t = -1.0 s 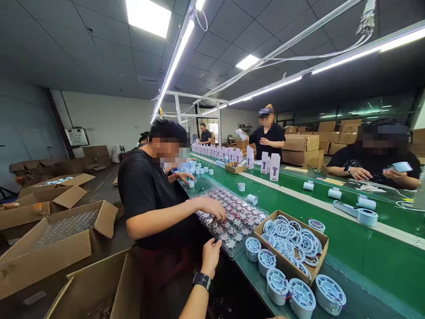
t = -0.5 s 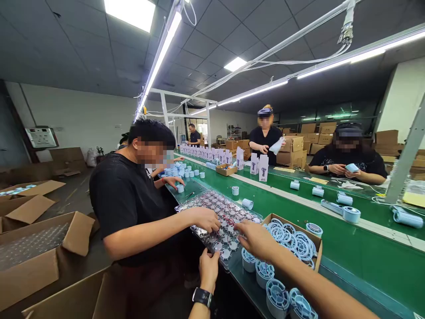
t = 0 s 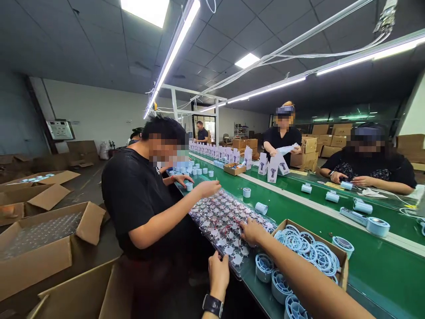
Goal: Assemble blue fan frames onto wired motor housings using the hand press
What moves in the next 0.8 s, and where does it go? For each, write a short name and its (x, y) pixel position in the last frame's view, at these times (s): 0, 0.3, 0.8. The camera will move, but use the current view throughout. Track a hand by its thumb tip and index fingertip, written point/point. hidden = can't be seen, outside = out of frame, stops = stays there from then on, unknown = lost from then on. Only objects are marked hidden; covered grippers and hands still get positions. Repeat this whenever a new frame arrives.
right hand: (242, 236)/(243, 227) (241, 230)/(242, 223) (237, 224)/(240, 216)

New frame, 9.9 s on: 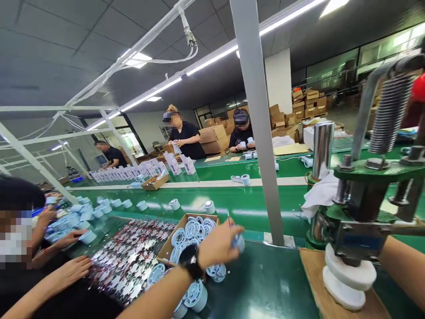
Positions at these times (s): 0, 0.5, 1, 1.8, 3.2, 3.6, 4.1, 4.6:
hand press lever with red knob: (419, 89) (419, 89) (419, 89) (419, 89) (419, 89) outside outside outside
blue wired motor housing: (237, 242) (211, 305) outside outside (286, 295) (349, 279) (342, 294) (342, 294)
round blue fan frame: hidden hidden hidden (262, 313) (285, 288) hidden hidden hidden
blue wired motor housing: hidden hidden hidden (235, 212) (235, 212) (235, 212) (235, 212) (242, 231)
left hand: (236, 253)/(243, 233) (219, 309)/(221, 280) unknown

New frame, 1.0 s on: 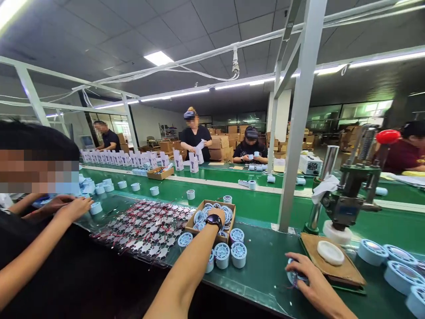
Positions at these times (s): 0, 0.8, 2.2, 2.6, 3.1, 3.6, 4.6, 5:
hand press lever with red knob: (388, 136) (388, 136) (388, 136) (389, 125) (384, 130) (380, 135) (390, 127) (390, 127)
blue wired motor housing: (296, 273) (314, 276) (296, 244) (337, 229) (335, 232) (335, 232) (327, 259) (347, 257)
round blue fan frame: hidden (274, 264) (293, 246) hidden hidden hidden hidden hidden
blue wired motor housing: hidden (267, 187) (267, 187) (267, 187) (267, 187) (268, 202) (270, 233) (270, 233)
right hand: (300, 283)/(286, 275) (311, 289)/(305, 263) (362, 200)/(357, 178) (375, 119)/(362, 125) unknown

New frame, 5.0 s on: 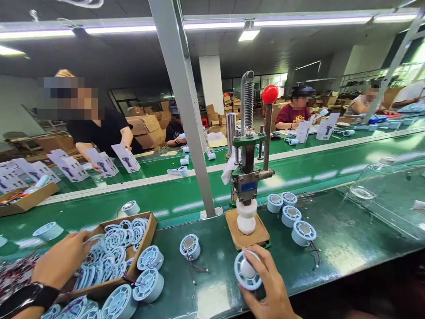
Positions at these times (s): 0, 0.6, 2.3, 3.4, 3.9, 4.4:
hand press lever with red knob: (270, 94) (270, 94) (270, 94) hidden hidden (266, 104)
blue wired motor housing: (249, 269) (280, 231) stops
blue wired motor housing: (190, 246) (190, 246) (216, 286) (246, 230) stops
round blue fan frame: (94, 239) (187, 303) (216, 283) hidden hidden hidden
blue wired motor housing: hidden hidden (148, 208) (148, 208) (157, 224) (190, 271)
left hand: (91, 236)/(89, 245) outside/(191, 305) (217, 297)/(208, 265) (184, 202)/(181, 191) (178, 216)/(175, 211) (205, 283)/(192, 257)
right hand: (251, 280)/(249, 255) (247, 259)/(241, 242) (224, 300)/(214, 264) unknown

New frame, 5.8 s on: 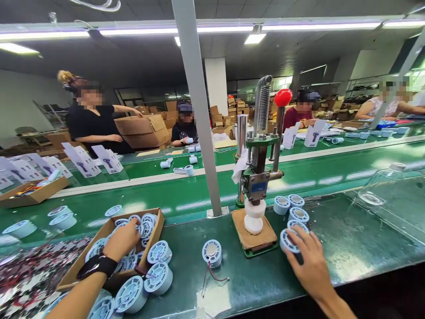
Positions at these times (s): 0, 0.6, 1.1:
blue wired motor housing: (212, 253) (207, 261) (238, 280)
round blue fan frame: (135, 222) (135, 223) (211, 289)
left hand: (135, 232)/(140, 226) (137, 227)/(139, 219) (212, 308)/(214, 277)
right hand: (286, 250)/(284, 234) (208, 280)/(198, 266) (237, 292)/(231, 267)

